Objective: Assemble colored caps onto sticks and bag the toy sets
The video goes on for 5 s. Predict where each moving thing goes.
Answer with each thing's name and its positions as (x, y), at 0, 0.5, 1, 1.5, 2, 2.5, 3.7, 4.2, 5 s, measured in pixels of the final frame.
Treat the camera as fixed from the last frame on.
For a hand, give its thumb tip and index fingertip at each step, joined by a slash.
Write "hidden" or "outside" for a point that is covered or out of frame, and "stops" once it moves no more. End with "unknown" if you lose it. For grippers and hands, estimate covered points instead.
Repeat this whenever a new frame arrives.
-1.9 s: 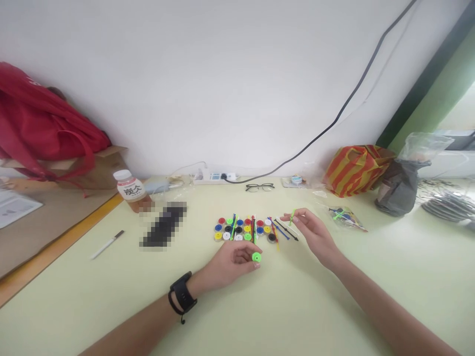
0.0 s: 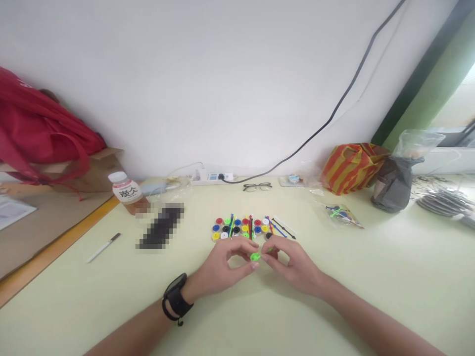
green round cap: (255, 257) (256, 247) (255, 244) (242, 231) (247, 240) (260, 257) hidden hidden (305, 221)
green plastic stick: (265, 253) (256, 253) (256, 248) (245, 236) (247, 245) (264, 263) hidden hidden hidden
black round cap: (269, 235) (269, 235) (269, 235) (269, 235) (269, 235) (269, 235) (269, 235) (269, 235) (269, 246)
left hand: (256, 262)/(260, 258) (254, 250)/(255, 243) (253, 248)/(254, 240) (238, 232)/(243, 224) (244, 239)/(247, 235) (259, 260)/(255, 258) (262, 264)/(259, 265) (262, 264)/(260, 265) (261, 261)/(260, 258)
right hand: (266, 257)/(265, 261) (270, 251)/(272, 217) (269, 247)/(278, 260) (269, 244)/(270, 249) (268, 250)/(267, 252) (262, 258)/(271, 269) (290, 227)/(289, 230) (289, 228)/(287, 233) (272, 246)/(272, 251)

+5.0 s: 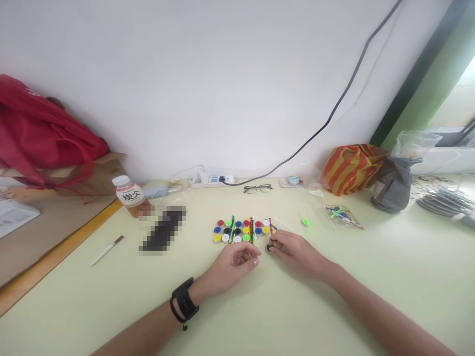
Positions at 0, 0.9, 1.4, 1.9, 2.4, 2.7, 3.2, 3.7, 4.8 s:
black round cap: (270, 246) (255, 246) (257, 250) (258, 253) (256, 253) (254, 253) (256, 257) (258, 251) (259, 253)
black plastic stick: hidden (272, 235) (254, 255) (252, 257) (259, 262) (252, 258) (255, 261) (260, 256) (261, 257)
left hand: (262, 262)/(261, 258) (256, 249)/(257, 242) (262, 264)/(263, 249) (260, 261)/(263, 253) (259, 263)/(258, 257) (256, 261)/(254, 256) (258, 265)/(256, 263) (259, 258)/(256, 249) (259, 259)/(257, 251)
right hand: (273, 247)/(273, 252) (281, 239)/(278, 244) (269, 255)/(259, 253) (268, 258)/(266, 257) (268, 252)/(267, 248) (267, 250)/(264, 244) (269, 250)/(264, 247) (275, 246)/(269, 224) (265, 261)/(262, 258)

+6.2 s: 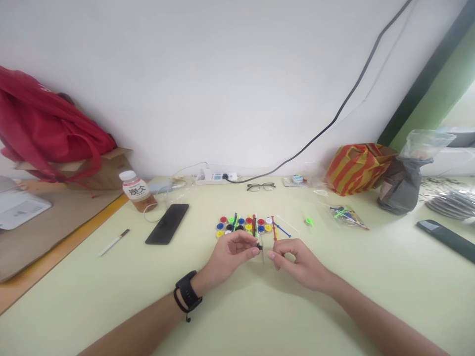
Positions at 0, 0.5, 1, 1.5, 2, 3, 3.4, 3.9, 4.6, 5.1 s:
black round cap: (260, 247) (262, 250) (291, 222) (305, 222) (304, 222) stops
black plastic stick: (262, 250) (265, 252) (291, 216) (300, 217) stops
yellow round cap: (268, 228) (268, 228) (268, 228) (268, 228) (268, 228) (268, 228) (268, 228) (268, 228) (268, 228) (264, 239)
yellow plastic stick: hidden hidden (278, 240) (278, 240) (278, 240) (277, 231) (297, 229) (285, 228) (274, 239) (277, 238)
left hand: (259, 252)/(256, 245) (261, 256)/(259, 247) (261, 254)/(261, 251) (262, 254)/(261, 259) (263, 255)/(261, 260) (263, 257)/(262, 262) (264, 257)/(262, 262) (263, 257)/(262, 262) (265, 258)/(263, 263) (263, 256)/(264, 250)
right hand: (269, 253)/(280, 271) (267, 259)/(266, 259) (294, 224)/(298, 232) (301, 219)/(304, 221) (284, 236)/(275, 233) (288, 235)/(284, 237) (294, 229)/(294, 231) (287, 231)/(283, 232) (278, 241)/(268, 228) (281, 241)/(277, 240)

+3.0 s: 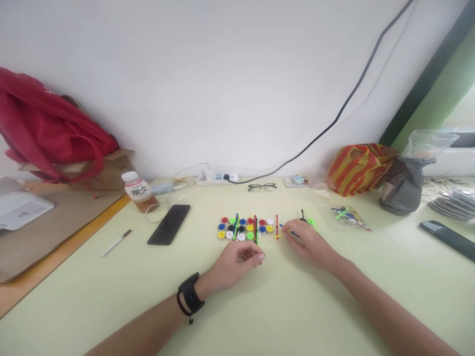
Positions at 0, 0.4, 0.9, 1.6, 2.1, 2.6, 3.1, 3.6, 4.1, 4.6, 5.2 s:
yellow round cap: (269, 228) (269, 228) (269, 228) (269, 228) (266, 240) (262, 252) (260, 250) (261, 247) (259, 252) (261, 256) (262, 259)
yellow plastic stick: (279, 231) (299, 230) (287, 228) (276, 240) (279, 239) (276, 247) (283, 241) (265, 250) (265, 254) (268, 256) (269, 255)
left hand: (265, 258)/(264, 263) (266, 258)/(264, 263) (265, 258)/(264, 263) (267, 259)/(265, 264) (265, 257)/(266, 251) (266, 261)/(266, 250) (266, 262)/(264, 249) (268, 263)/(267, 247) (266, 260)/(268, 252) (262, 262)/(268, 256) (266, 266)/(264, 263)
right hand: (290, 236)/(285, 238) (296, 229)/(295, 232) (289, 231)/(284, 232) (280, 242)/(269, 228) (283, 242)/(279, 241) (273, 253)/(267, 254) (276, 246)/(274, 246) (272, 251)/(267, 252) (268, 257)/(263, 257) (268, 260)/(267, 264) (267, 259)/(268, 261)

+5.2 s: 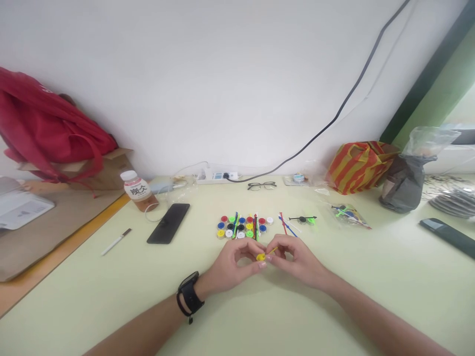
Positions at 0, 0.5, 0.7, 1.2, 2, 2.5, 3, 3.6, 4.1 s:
yellow round cap: (260, 257) (261, 247) (262, 246) (262, 250) (291, 236) (314, 232) (312, 227) (309, 221) (309, 221)
yellow plastic stick: (268, 253) (264, 255) (264, 253) (263, 249) (290, 234) hidden hidden hidden hidden
left hand: (265, 264)/(263, 261) (260, 254)/(257, 246) (260, 253)/(256, 245) (262, 256)/(259, 249) (267, 263)/(267, 253) (268, 263)/(266, 264) stops
right hand: (266, 258)/(267, 259) (277, 245)/(277, 213) (275, 244)/(272, 226) (267, 253)/(269, 251) (291, 234)/(305, 243) (317, 236)/(326, 244) (310, 220)/(316, 226) (293, 232)/(289, 235) (290, 233)/(286, 232)

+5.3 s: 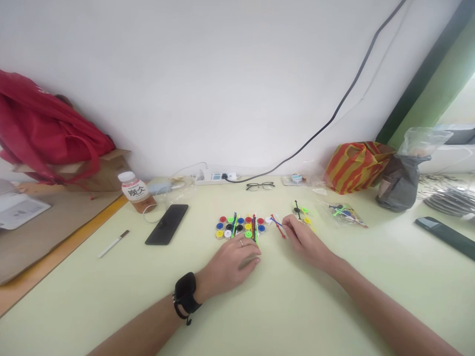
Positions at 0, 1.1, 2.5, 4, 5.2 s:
blue round cap: (261, 228) (262, 229) (257, 248) (258, 253) (261, 247)
blue plastic stick: (279, 223) (276, 233) (260, 255) (257, 256) (264, 250)
left hand: (259, 260)/(263, 261) (263, 267)/(268, 239) (263, 258)/(263, 247) (259, 258)/(258, 256) (260, 254)/(256, 246)
right hand: (287, 227)/(285, 233) (281, 236)/(271, 234) (272, 254)/(271, 260) (266, 254)/(267, 257) (278, 241)/(284, 261)

